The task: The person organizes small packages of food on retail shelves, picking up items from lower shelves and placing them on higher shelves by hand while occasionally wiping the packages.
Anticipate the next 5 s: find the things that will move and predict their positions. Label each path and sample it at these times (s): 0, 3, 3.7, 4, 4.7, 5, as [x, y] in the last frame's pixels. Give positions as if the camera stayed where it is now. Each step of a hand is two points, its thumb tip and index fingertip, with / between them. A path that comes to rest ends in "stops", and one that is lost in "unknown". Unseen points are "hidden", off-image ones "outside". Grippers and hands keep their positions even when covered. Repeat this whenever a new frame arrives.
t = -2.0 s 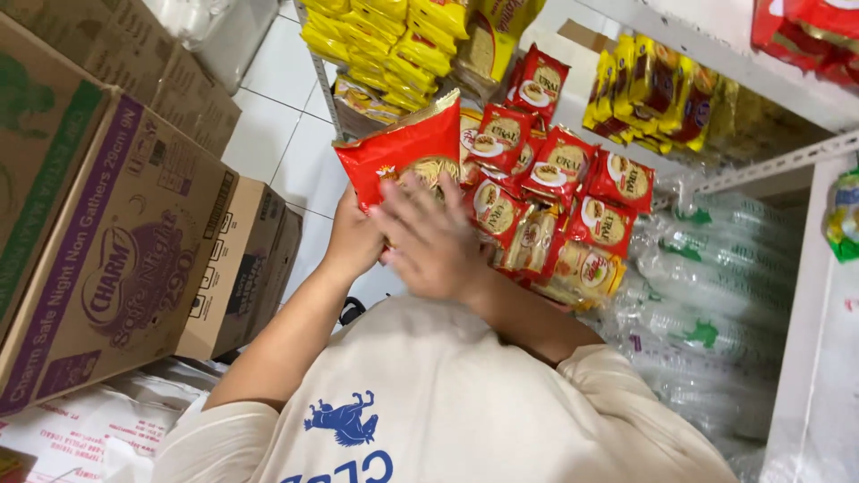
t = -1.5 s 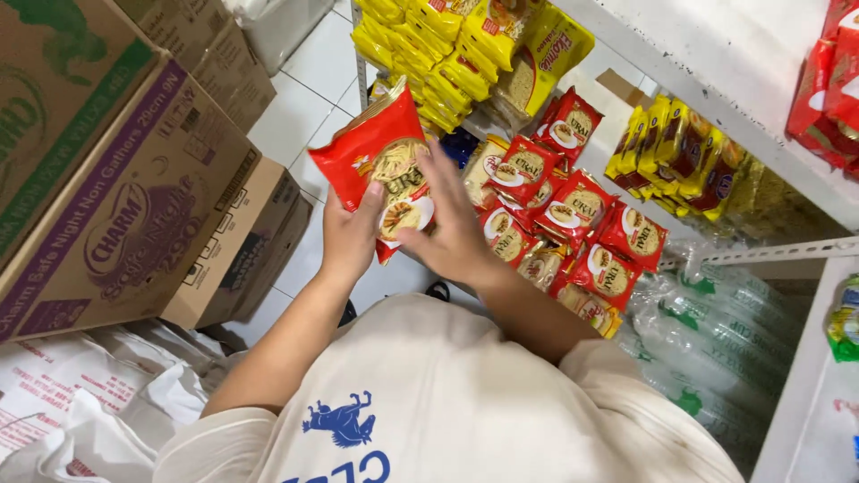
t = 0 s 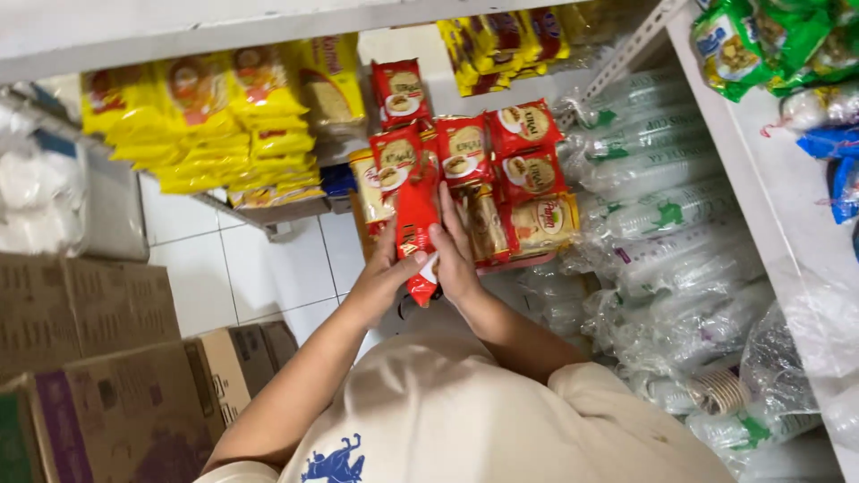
red Urai noodle packet: [417, 228] outside stops
red Urai noodle packet: [529, 174] [529, 174] [532, 175] [531, 182] [363, 191] [296, 268]
left hand: [423, 254]/[407, 211] outside [551, 174]/[541, 149] [540, 159]/[526, 153] [344, 144]/[348, 135] [235, 220]/[246, 217]
right hand: [433, 227]/[444, 185] [587, 191]/[584, 191] [543, 183]/[537, 184] [558, 177]/[554, 170] [378, 145]/[376, 132] [277, 224]/[278, 216]

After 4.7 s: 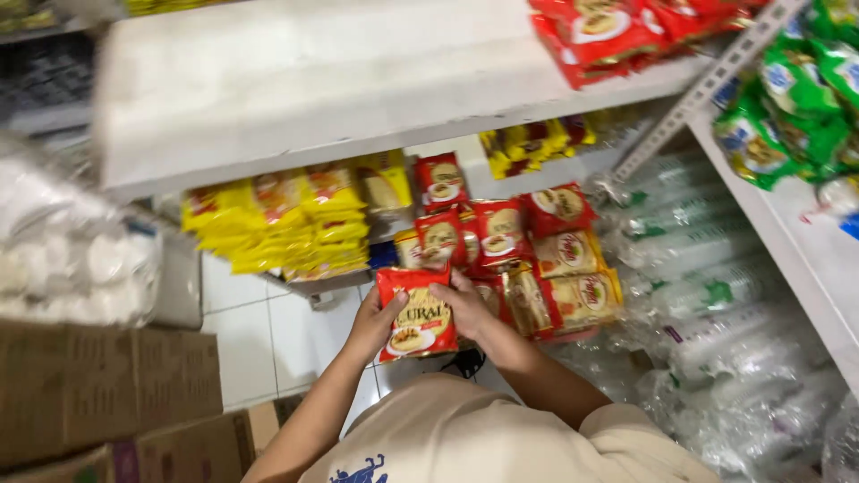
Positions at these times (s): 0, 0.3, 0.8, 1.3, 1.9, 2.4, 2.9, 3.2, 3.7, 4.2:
red Urai noodle packet: [416, 314] [348, 397] [253, 451] outside outside [222, 449] [314, 388] [336, 359] [411, 289] [469, 217]
left hand: [404, 294]/[407, 282] [315, 363]/[323, 356] [175, 465]/[198, 428] outside/[195, 455] outside outside/[173, 472] [256, 438]/[237, 385] [344, 371]/[333, 337] [408, 295]/[404, 271] [462, 218]/[456, 201]
right hand: [432, 288]/[428, 272] [348, 362]/[348, 353] [253, 399]/[247, 410] outside outside/[182, 428] [256, 441]/[225, 411] [322, 408]/[303, 355] [342, 393]/[349, 320] [430, 290]/[425, 264] [495, 214]/[487, 195]

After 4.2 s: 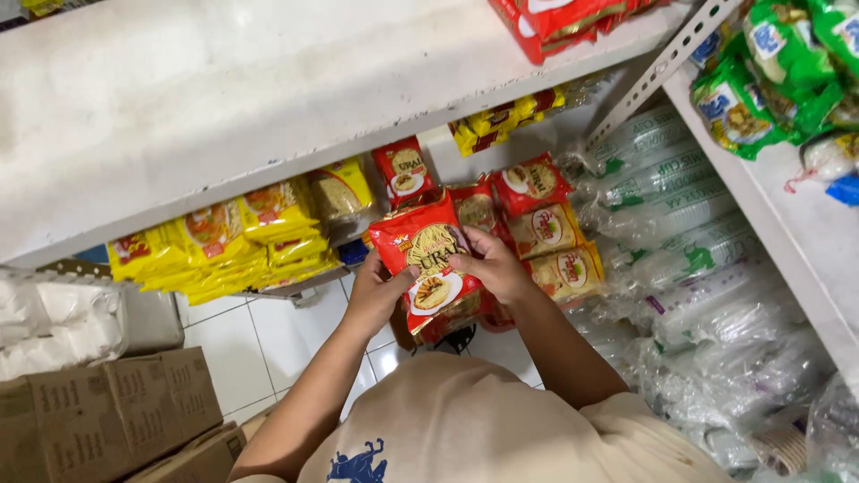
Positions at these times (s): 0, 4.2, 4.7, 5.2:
red Urai noodle packet: [425, 262] outside stops
right hand: [454, 259]/[445, 233] [619, 177]/[605, 170] [576, 178]/[570, 177] [580, 164]/[574, 153]

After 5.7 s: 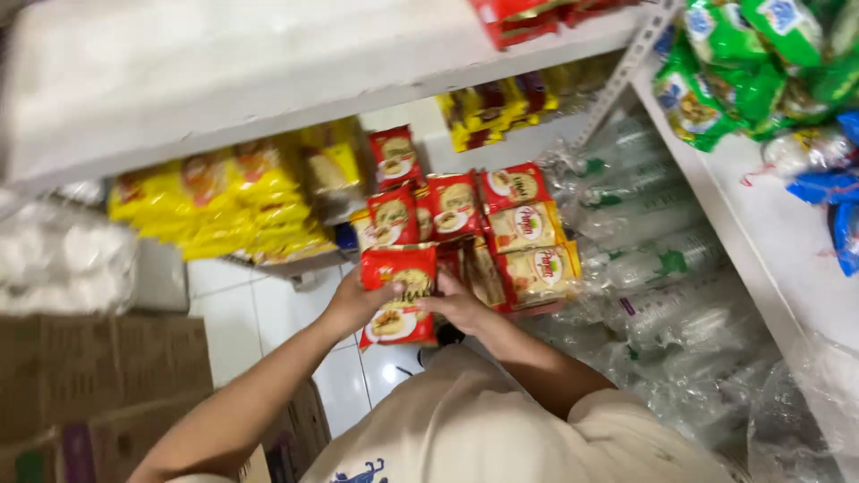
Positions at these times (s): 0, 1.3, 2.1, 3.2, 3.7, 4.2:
red Urai noodle packet: [400, 295] outside outside outside [270, 472] [284, 410]
left hand: [401, 288]/[397, 268] outside outside/[230, 473] outside outside/[230, 473] [289, 471]/[218, 427]
right hand: [419, 303]/[413, 272] [279, 432]/[266, 432] outside outside/[218, 436] [293, 447]/[245, 431] [312, 384]/[271, 375]

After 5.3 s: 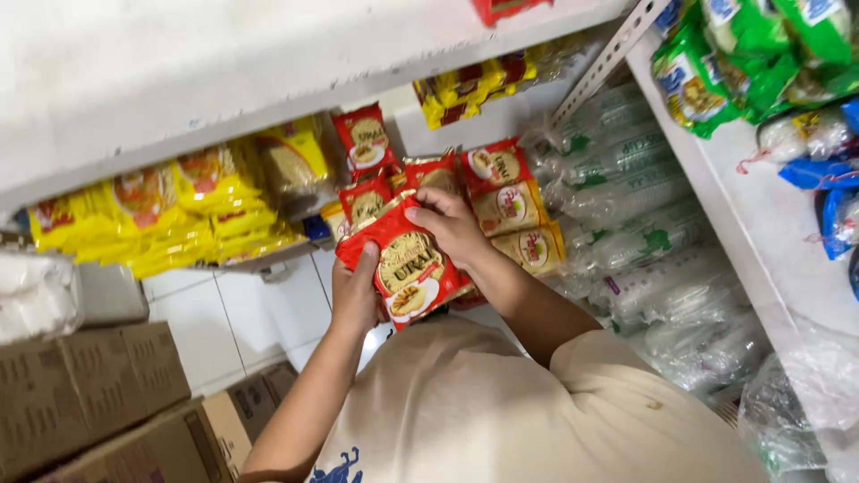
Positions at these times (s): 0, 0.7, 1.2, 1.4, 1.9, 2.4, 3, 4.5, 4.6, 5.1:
red Urai noodle packet: [405, 262] [402, 91] outside outside outside hidden hidden hidden hidden hidden
red Urai noodle packet: [432, 177] [432, 177] [432, 177] [432, 177] [432, 177] [432, 177] [440, 170] [203, 365] [185, 377] [113, 398]
left hand: [370, 244]/[376, 227] [349, 48]/[359, 47] outside outside outside [415, 178]/[409, 176] [439, 183]/[431, 179] [119, 360]/[143, 349] [85, 374]/[115, 354] outside/[122, 362]
right hand: [408, 213]/[405, 207] [475, 130]/[449, 124] outside outside [566, 33]/[559, 0] [488, 171]/[482, 172] [454, 180]/[462, 171] [238, 298]/[240, 308] [215, 307]/[225, 323] [133, 306]/[143, 309]

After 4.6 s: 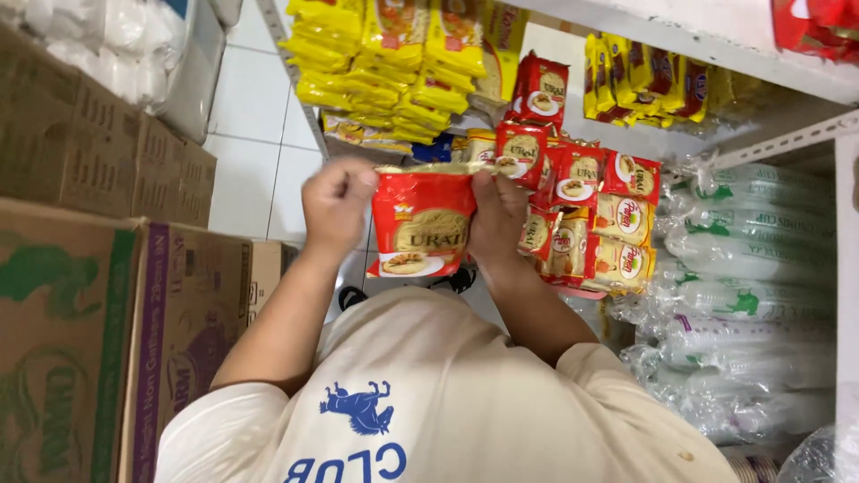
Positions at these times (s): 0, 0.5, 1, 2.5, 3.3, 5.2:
red Urai noodle packet: [421, 223] [349, 210] [349, 214] [545, 208] [690, 165] outside
left hand: [369, 172]/[380, 171] [272, 197]/[377, 181] [310, 186]/[365, 175] [541, 247]/[548, 170] [683, 183]/[669, 145] outside
right hand: [484, 176]/[466, 195] [424, 137]/[411, 146] [313, 233]/[320, 159] [571, 222]/[534, 177] [675, 191]/[714, 141] outside

